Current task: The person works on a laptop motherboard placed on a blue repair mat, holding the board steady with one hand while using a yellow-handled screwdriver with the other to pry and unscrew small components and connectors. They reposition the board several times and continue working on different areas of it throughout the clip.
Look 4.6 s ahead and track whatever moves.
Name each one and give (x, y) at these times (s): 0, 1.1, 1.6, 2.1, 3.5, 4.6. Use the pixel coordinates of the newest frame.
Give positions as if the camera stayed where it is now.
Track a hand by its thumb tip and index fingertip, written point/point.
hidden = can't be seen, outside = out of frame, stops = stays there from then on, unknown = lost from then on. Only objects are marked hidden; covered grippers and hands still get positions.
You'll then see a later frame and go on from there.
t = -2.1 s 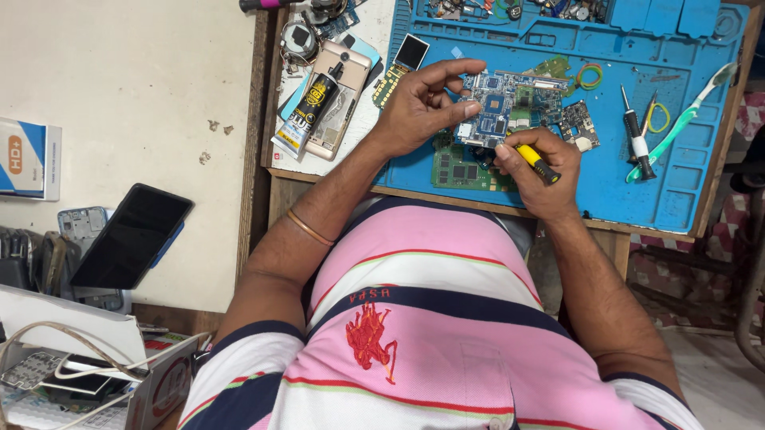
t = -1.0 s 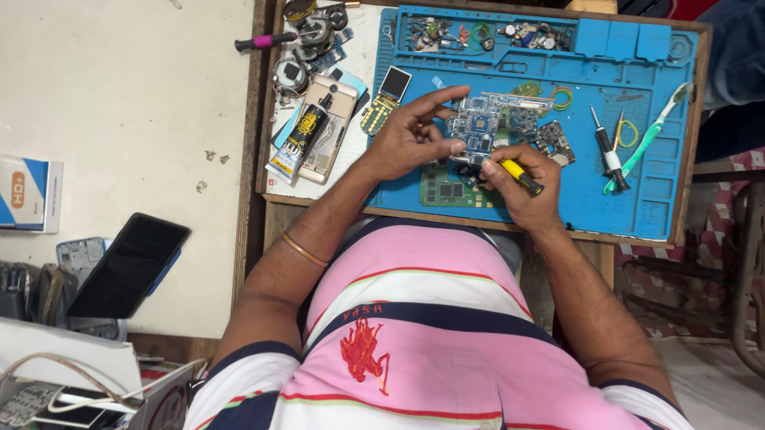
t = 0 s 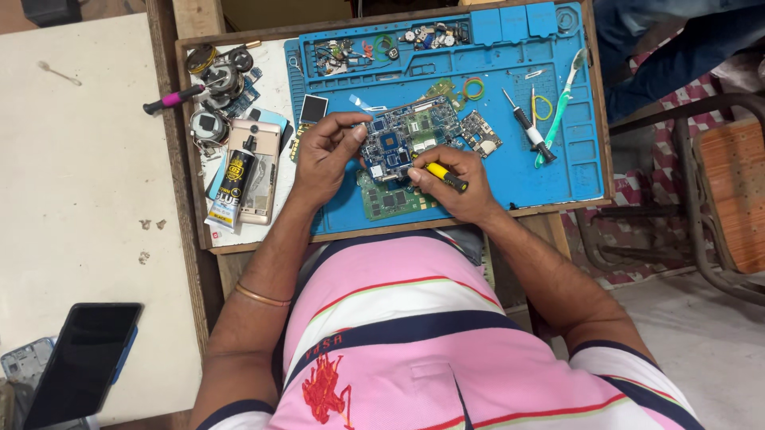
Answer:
blue L-shaped circuit board: (390, 142) (411, 142) (403, 134) (405, 139) (401, 140) (400, 131)
yellow-handled screwdriver: (438, 172) (446, 171) (458, 171) (465, 160) (461, 167) (465, 162)
left hand: (361, 131)/(369, 121) (382, 133)/(397, 117) (374, 126)/(385, 111) (378, 129)/(388, 126) (373, 127)/(381, 130) (368, 125)/(377, 122)
right hand: (414, 175)/(414, 172) (428, 169)/(426, 149) (441, 169)/(434, 154) (449, 161)/(442, 158) (441, 169)/(433, 161) (450, 163)/(441, 147)

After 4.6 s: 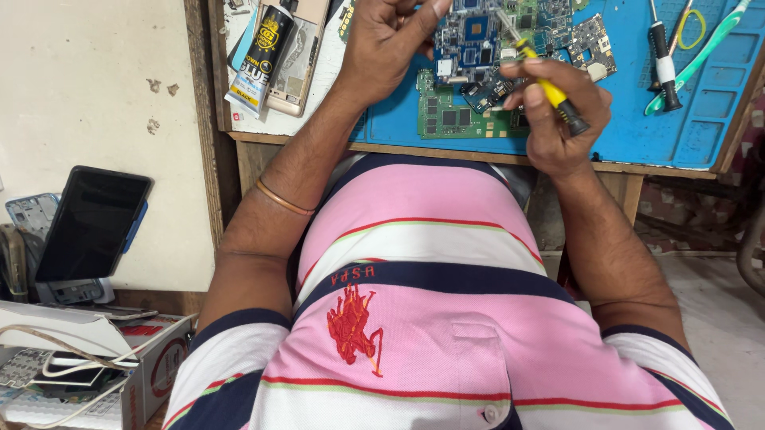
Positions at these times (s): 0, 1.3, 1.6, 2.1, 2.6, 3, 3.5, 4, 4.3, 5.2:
blue L-shaped circuit board: (476, 29) (454, 69) (448, 63) (441, 60) (456, 68) (460, 74) (455, 32) (464, 60) (487, 40) (487, 39)
yellow-handled screwdriver: (549, 90) (534, 78) (534, 72) (528, 77) (544, 67) (546, 66) (507, 88) (505, 91) (527, 79) (513, 80)
left hand: (439, 11)/(449, 9) (438, 35)/(447, 16) (433, 27)/(439, 6) (432, 17)/(441, 4) (440, 31)/(459, 26) (443, 46)/(457, 34) (430, 16)/(437, 3) (443, 44)/(448, 30) (459, 98)/outside (459, 92)/outside
right hand: (529, 86)/(525, 63) (499, 73)/(510, 51) (501, 70)/(510, 49) (498, 72)/(503, 61) (519, 57)/(515, 57) (523, 55)/(519, 54) (476, 91)/(486, 75) (481, 86)/(480, 86) (503, 70)/(500, 74) (488, 76)/(491, 77)

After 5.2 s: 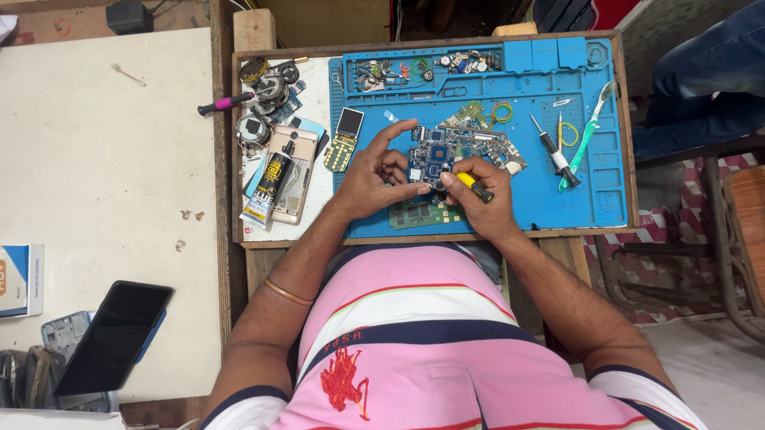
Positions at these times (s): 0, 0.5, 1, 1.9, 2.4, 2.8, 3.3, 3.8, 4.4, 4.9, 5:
yellow-handled screwdriver: (466, 180) (469, 179) (469, 178) (465, 178) (465, 179) (475, 176) (479, 178) stops
left hand: (425, 193)/(414, 122) (430, 192)/(416, 123) (431, 191)/(423, 129) (427, 197)/(417, 139) (425, 196)/(416, 142) (413, 161)/(417, 140) (411, 153)/(418, 130) (412, 156)/(412, 149) (413, 155)/(415, 147) (412, 155)/(414, 151) (412, 155)/(414, 153)
right hand: (446, 179)/(449, 180) (449, 177)/(451, 178) (449, 176)/(451, 176) (447, 178)/(447, 175) (448, 178)/(445, 176) (457, 173)/(457, 172) stops

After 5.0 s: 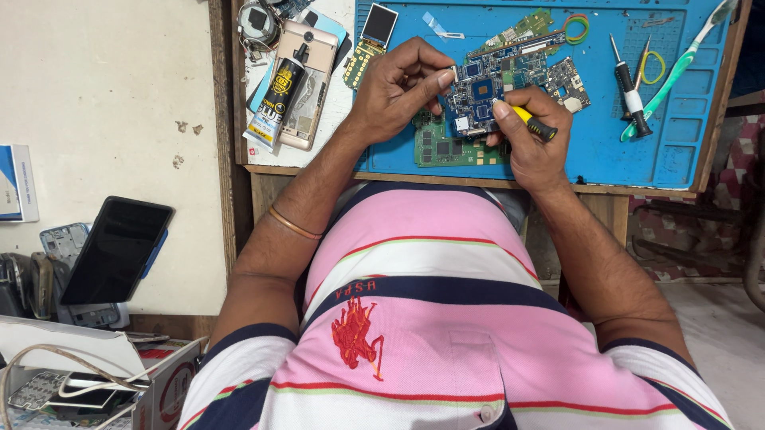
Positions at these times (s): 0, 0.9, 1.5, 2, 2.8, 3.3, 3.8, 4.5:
blue L-shaped circuit board: (483, 90) (508, 69) (501, 78) (489, 79) (486, 78) (481, 77) stops
yellow-handled screwdriver: (524, 116) (541, 105) (528, 109) (517, 109) (513, 108) stops
left hand: (446, 77)/(448, 75) (468, 129)/(467, 38) (469, 128)/(464, 41) (454, 111)/(450, 99) (446, 111)/(457, 65) (445, 110)/(460, 62) (449, 113)/(461, 63) (444, 116)/(456, 68)
right hand: (501, 107)/(495, 109) (518, 93)/(515, 96) (504, 101)/(511, 97) (494, 103)/(500, 100) (490, 104)/(495, 101) (487, 102)/(488, 96) stops

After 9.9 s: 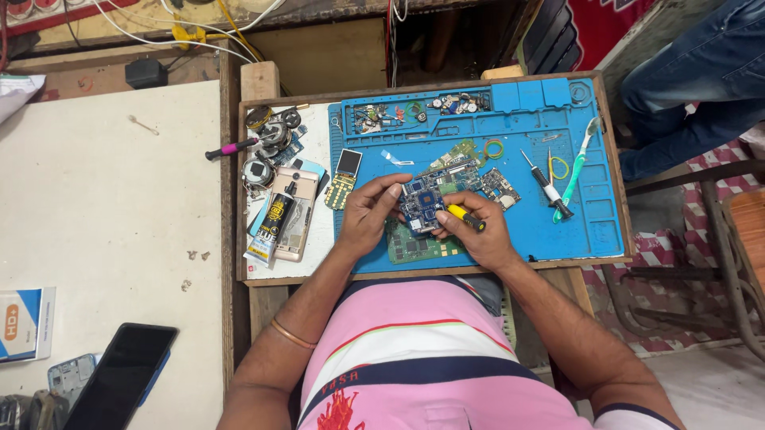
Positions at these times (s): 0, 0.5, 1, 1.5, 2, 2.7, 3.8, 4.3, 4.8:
blue L-shaped circuit board: (427, 199) (428, 199) (429, 204) (427, 213) (415, 204) (394, 188) (400, 198) (407, 207) (421, 209)
yellow-handled screwdriver: (458, 211) (458, 211) (455, 215) (456, 214) (462, 208) (464, 208) (461, 212) (444, 232) (452, 221)
left hand: (399, 188)/(412, 176) (403, 192)/(411, 180) (405, 195)/(410, 186) (409, 199)/(411, 190) (395, 187)/(398, 182) (367, 171)/(373, 169) (378, 176)/(385, 173) (387, 183)/(394, 177) (401, 195)/(409, 185)
right hand: (441, 215)/(437, 202) (440, 214)/(437, 202) (435, 218)/(435, 207) (435, 216)/(433, 209) (444, 210)/(436, 203) (449, 206)/(435, 200) (443, 212)/(432, 206) (421, 240)/(422, 231) (430, 222)/(430, 226)

